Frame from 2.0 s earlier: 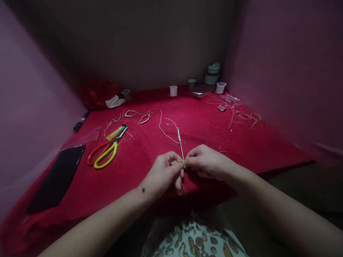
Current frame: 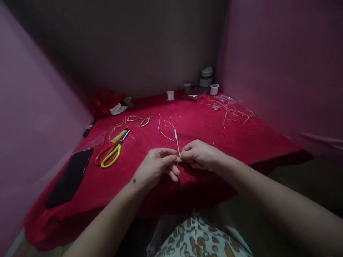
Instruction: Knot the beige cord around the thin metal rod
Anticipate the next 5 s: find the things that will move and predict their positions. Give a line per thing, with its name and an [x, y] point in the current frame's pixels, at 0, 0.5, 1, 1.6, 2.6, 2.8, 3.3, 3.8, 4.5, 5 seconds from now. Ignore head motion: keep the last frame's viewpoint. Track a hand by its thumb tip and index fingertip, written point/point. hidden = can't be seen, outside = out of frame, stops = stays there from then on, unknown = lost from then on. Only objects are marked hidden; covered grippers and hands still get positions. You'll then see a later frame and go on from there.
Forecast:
left hand: [179, 157]/[179, 156] [181, 156]/[180, 161] [183, 156]/[179, 161] [185, 155]/[179, 164] [185, 154]/[179, 161] [185, 154]/[180, 161] [184, 155]/[180, 160] [182, 156]/[178, 161] [181, 159]/[179, 162] [174, 161]/[173, 168]
right hand: [182, 160]/[189, 159] [183, 160]/[188, 161] [183, 159]/[188, 161] [184, 160]/[186, 164] [193, 166]/[187, 163] [184, 161]/[182, 163] [185, 164]/[185, 162] [183, 160]/[187, 160] stops

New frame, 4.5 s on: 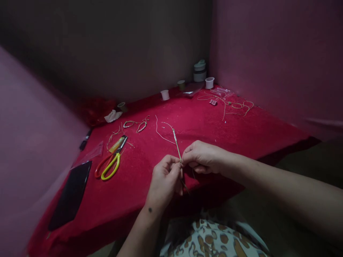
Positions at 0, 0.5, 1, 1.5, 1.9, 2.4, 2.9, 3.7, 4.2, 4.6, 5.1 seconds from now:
left hand: [183, 162]/[182, 166] [176, 166]/[176, 173] [186, 177]/[188, 180] [184, 187]/[184, 192] [186, 166]/[184, 171] [179, 166]/[179, 172] [149, 161]/[147, 159] [186, 162]/[182, 166] [186, 161]/[183, 166] [186, 159]/[183, 168] [186, 158]/[183, 165]
right hand: [185, 165]/[190, 161] [184, 165]/[188, 163] [184, 165]/[192, 163] [185, 164]/[193, 162] [186, 164]/[193, 161] [185, 164]/[192, 162] [186, 162]/[191, 160] [183, 163]/[190, 164] [186, 163]/[189, 166] [191, 162]/[193, 168] [191, 205]/[193, 214]

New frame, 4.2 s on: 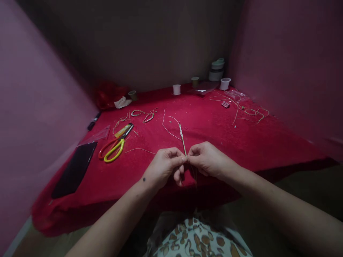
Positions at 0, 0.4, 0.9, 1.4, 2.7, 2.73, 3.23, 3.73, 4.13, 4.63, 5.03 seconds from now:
left hand: [189, 158]/[185, 162] [190, 156]/[184, 164] [189, 155]/[185, 161] [188, 156]/[185, 162] [183, 159]/[182, 164] [181, 159]/[181, 165] [187, 174]/[190, 178] [205, 230]/[207, 228] [189, 161]/[186, 164] [186, 155]/[186, 157] [188, 160]/[184, 166]
right hand: [188, 161]/[191, 164] [194, 160]/[195, 166] [187, 201]/[188, 211] [186, 159]/[190, 164] [185, 161]/[191, 160] [185, 161]/[192, 160] [185, 161]/[191, 160] [188, 161]/[197, 160] stops

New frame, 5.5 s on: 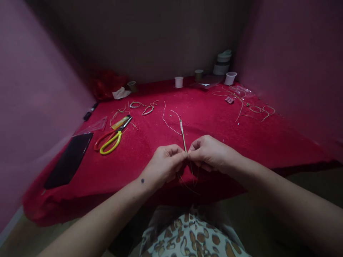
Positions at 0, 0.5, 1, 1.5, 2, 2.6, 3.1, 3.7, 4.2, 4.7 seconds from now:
left hand: [189, 154]/[184, 160] [189, 153]/[187, 161] [191, 152]/[186, 158] [190, 154]/[186, 157] [189, 157]/[185, 157] [182, 154]/[180, 160] [204, 216]/[204, 222] [187, 156]/[186, 163] [188, 152]/[183, 159] [187, 157]/[183, 163]
right hand: [190, 159]/[194, 161] [190, 179]/[189, 186] [191, 157]/[187, 158] [187, 154]/[193, 154] [187, 157]/[194, 157] [186, 158]/[191, 157] [186, 158]/[191, 158] [187, 158]/[195, 157] [188, 158]/[193, 158] [185, 158]/[192, 157]

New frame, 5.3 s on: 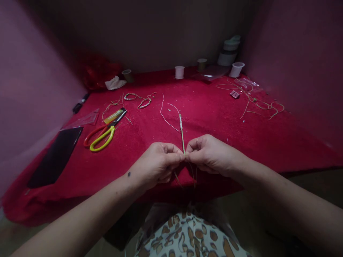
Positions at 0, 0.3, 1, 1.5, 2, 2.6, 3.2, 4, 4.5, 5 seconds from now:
left hand: [188, 156]/[181, 159] [188, 158]/[184, 159] [188, 157]/[183, 158] [185, 158]/[181, 160] [183, 160]/[179, 159] [177, 158]/[176, 161] [192, 190]/[194, 198] [188, 157]/[185, 163] [186, 158]/[182, 165] [185, 157]/[182, 163]
right hand: [185, 161]/[192, 159] [193, 160]/[196, 167] [200, 166]/[196, 159] [184, 158]/[192, 161] [183, 159]/[186, 163] [183, 160]/[186, 160] [183, 159]/[193, 162] stops

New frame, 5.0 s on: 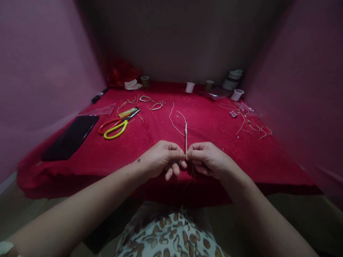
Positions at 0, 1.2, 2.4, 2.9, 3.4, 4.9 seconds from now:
left hand: [188, 155]/[185, 160] [190, 153]/[186, 158] [190, 156]/[185, 157] [188, 154]/[182, 154] [188, 156]/[180, 157] [183, 159]/[181, 166]

